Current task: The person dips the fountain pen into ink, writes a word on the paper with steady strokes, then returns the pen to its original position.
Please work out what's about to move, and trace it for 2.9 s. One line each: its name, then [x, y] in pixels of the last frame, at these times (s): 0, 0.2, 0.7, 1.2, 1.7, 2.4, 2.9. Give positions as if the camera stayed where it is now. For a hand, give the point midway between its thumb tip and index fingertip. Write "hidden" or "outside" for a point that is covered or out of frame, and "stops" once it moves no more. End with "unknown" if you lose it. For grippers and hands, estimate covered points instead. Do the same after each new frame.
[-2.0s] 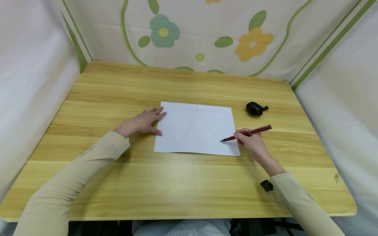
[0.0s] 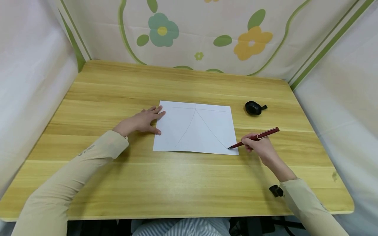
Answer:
dark red fountain pen: [255, 138] [255, 138] [260, 136] [269, 129] [253, 133] [273, 118] [269, 114]
right hand: [243, 141] [244, 141] [248, 136] [256, 125] [253, 127] [274, 116] [271, 116]

